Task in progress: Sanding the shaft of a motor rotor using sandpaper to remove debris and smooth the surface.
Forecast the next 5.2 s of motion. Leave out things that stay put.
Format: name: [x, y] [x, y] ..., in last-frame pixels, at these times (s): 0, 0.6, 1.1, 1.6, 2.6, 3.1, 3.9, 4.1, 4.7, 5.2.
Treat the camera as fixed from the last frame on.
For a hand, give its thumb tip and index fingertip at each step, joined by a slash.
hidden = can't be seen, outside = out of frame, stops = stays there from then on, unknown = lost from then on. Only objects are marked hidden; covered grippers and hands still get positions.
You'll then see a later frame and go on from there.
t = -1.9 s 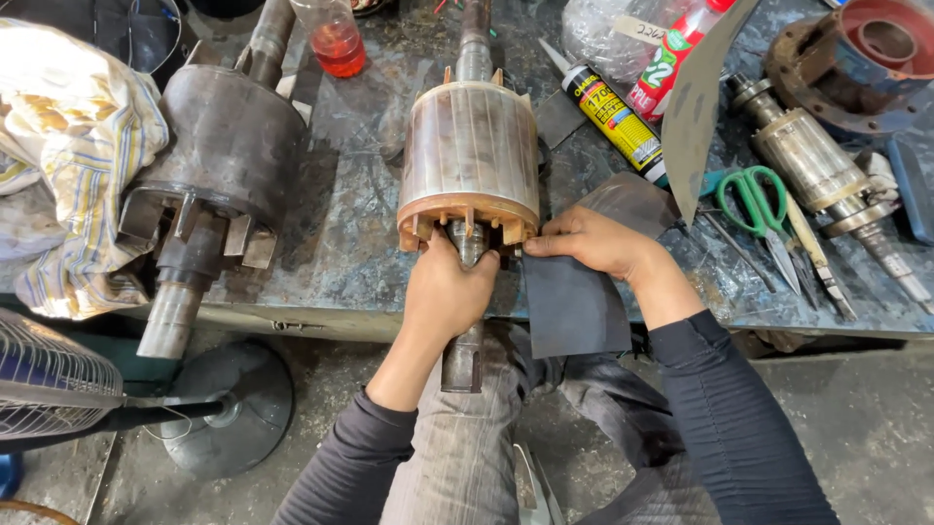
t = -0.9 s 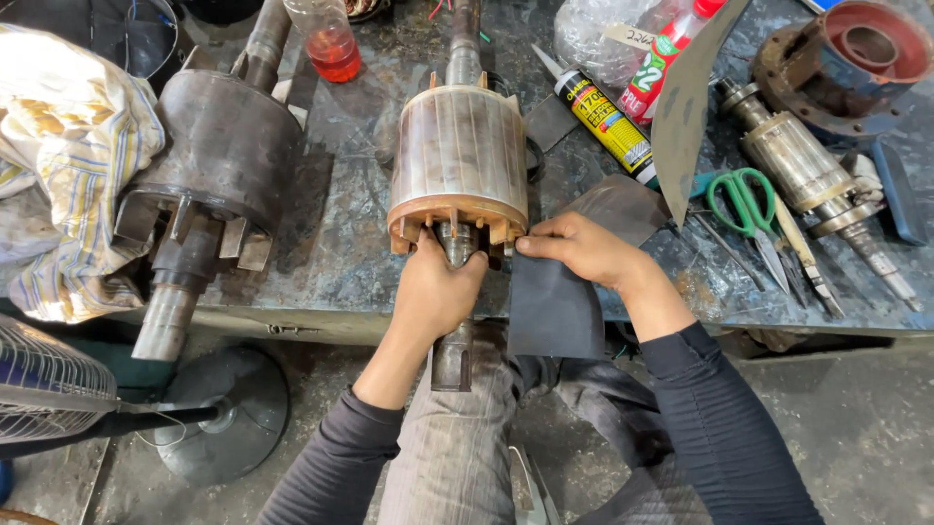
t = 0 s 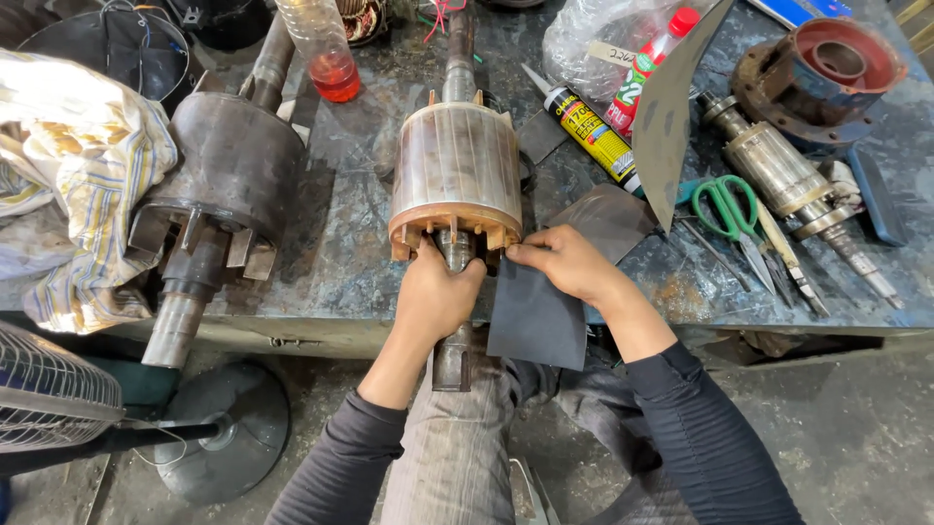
dark gray sandpaper sheet: [537, 312] [521, 321] [519, 324] [523, 323] [550, 316] [553, 314] [550, 313] [544, 316] [574, 344] [527, 322]
left hand: [483, 267]/[453, 260] [483, 267]/[453, 259] [483, 266]/[456, 258] [484, 268]/[453, 257] [484, 269]/[448, 257] [483, 268]/[455, 262] [487, 272]/[448, 256] [488, 273]/[444, 255] [473, 270]/[427, 247] [476, 270]/[433, 246]
right hand: [504, 246]/[511, 270] [501, 244]/[507, 272] [505, 243]/[512, 276] [511, 248]/[515, 274] [502, 252]/[519, 271] [508, 253]/[528, 272] [508, 254]/[526, 275] [504, 254]/[525, 273] [547, 277]/[563, 303] [495, 256]/[514, 284]

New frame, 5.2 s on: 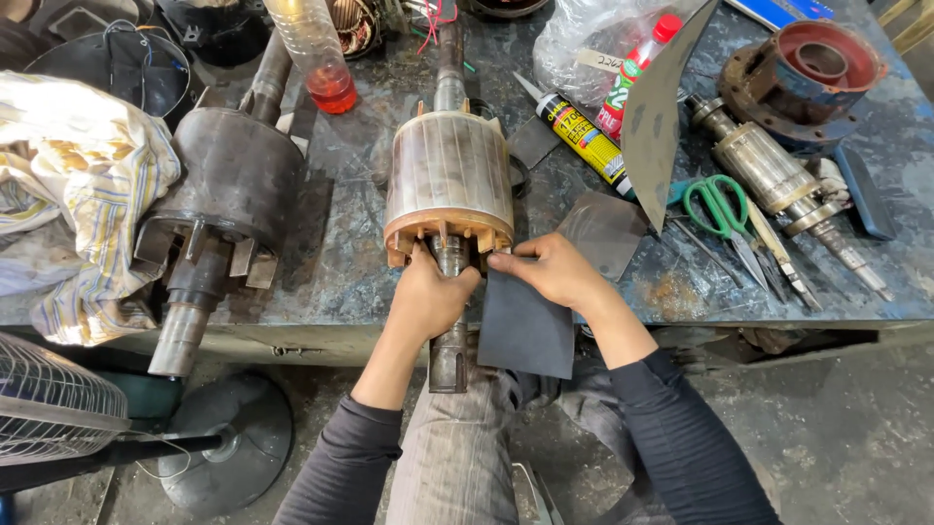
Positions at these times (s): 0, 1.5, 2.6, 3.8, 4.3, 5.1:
dark gray sandpaper sheet: [525, 322] [544, 316] [552, 321] [520, 321] [548, 329] [537, 296]
right hand: [492, 259]/[511, 286] [501, 260]/[514, 273] [528, 255]/[539, 279] [505, 251]/[520, 285] [528, 257]/[536, 275] [480, 244]/[523, 248]

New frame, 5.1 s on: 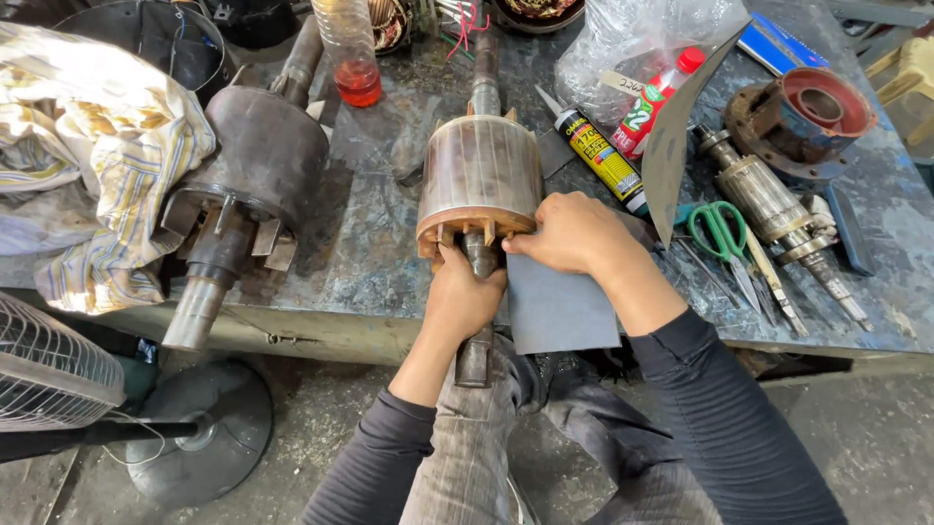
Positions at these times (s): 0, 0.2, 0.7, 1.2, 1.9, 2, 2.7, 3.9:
right hand: [510, 244]/[550, 251] [527, 233]/[551, 252] [508, 241]/[551, 252] [504, 235]/[545, 242] [506, 238]/[539, 245] [502, 242]/[539, 243] [492, 248]/[545, 239] [522, 235]/[545, 256]

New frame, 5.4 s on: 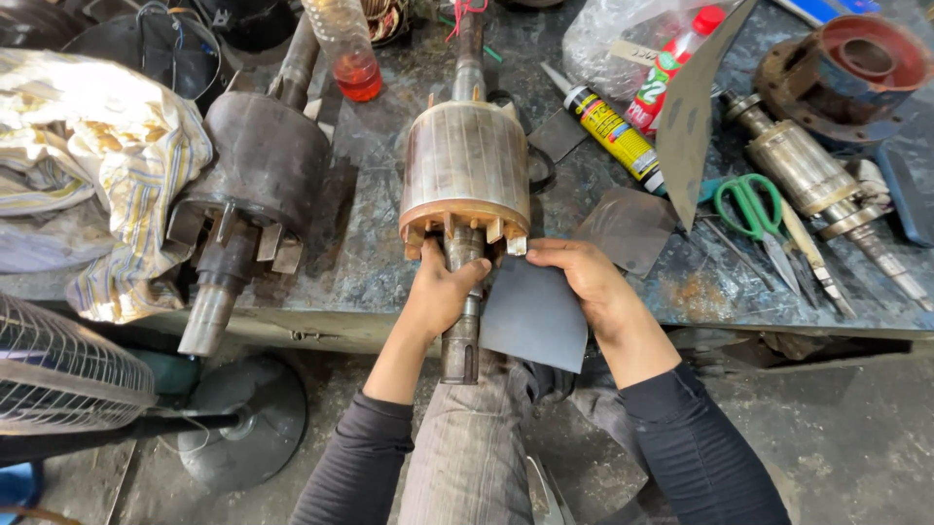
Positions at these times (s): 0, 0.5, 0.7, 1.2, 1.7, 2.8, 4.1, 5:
dark gray sandpaper sheet: [534, 312] [544, 311] [542, 308] [542, 305] [549, 298] [523, 297] [537, 301] [518, 292]
left hand: [495, 259]/[451, 232] [489, 262]/[459, 239] [497, 268]/[469, 247] [486, 262]/[457, 245] [482, 261]/[451, 238] [481, 268]/[465, 251] [475, 268]/[464, 254] [473, 270]/[461, 254]
right hand: [525, 258]/[520, 245] [621, 261]/[567, 265] [594, 267]/[534, 258] [569, 300]/[557, 290] [554, 286]/[550, 268] [555, 274]/[536, 260] [532, 299]/[537, 266] [513, 272]/[522, 260]

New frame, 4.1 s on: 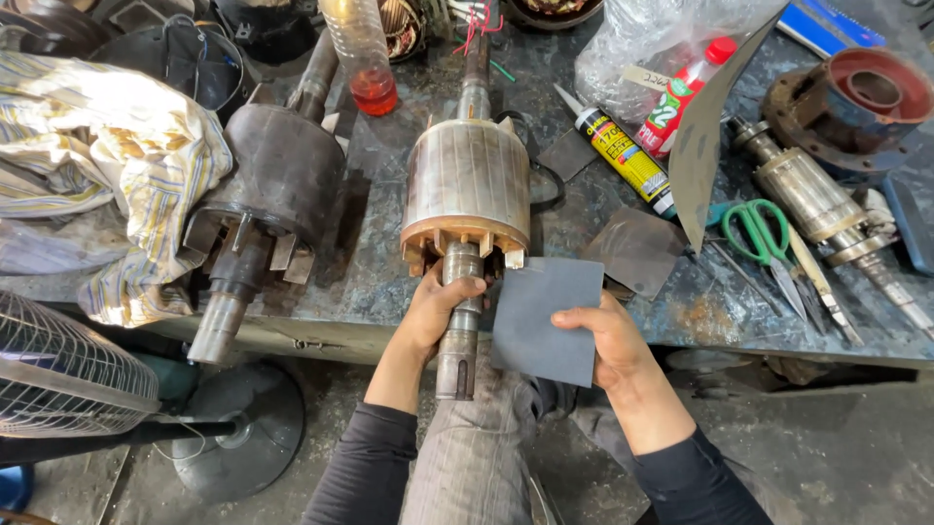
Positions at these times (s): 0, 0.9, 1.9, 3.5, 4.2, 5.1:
silver motor rotor with copper-colored end ring: [467, 193] [469, 192] [448, 193] [440, 188] [446, 188] [459, 188]
dark gray sandpaper sheet: [547, 319] [527, 308] [625, 441] outside [650, 240] [650, 240]
left hand: [487, 284]/[476, 270] [485, 287]/[472, 269] [455, 281]/[464, 272] [455, 329]/[417, 286] [463, 335]/[418, 288] [489, 368]/[499, 375]
right hand: [544, 317]/[549, 285] [526, 290]/[534, 278] [647, 436]/[644, 429] outside [627, 340]/[647, 290] [621, 337]/[645, 281]

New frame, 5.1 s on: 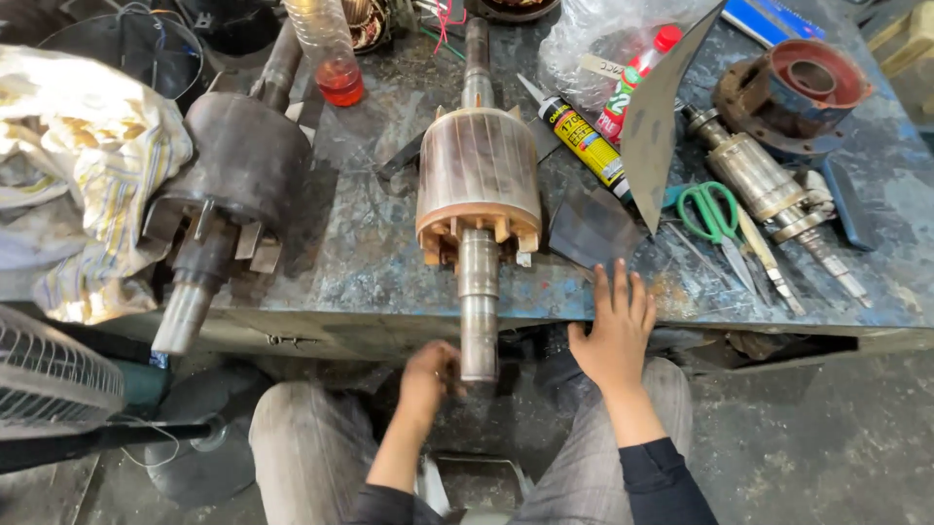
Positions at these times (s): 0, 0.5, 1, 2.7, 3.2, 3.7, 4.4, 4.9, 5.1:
worn gray-brown abrasive strip: [816, 188] [816, 188] [816, 188] [801, 203] [820, 174] [677, 334] [480, 271] stops
right hand: [577, 323]/[597, 269] [577, 309]/[607, 243] [574, 326]/[598, 262] [823, 173]/[820, 163] [878, 138]/[878, 139] [719, 292]/[723, 285] [407, 207]/[425, 204] [386, 206]/[426, 196] [410, 207]/[429, 193]

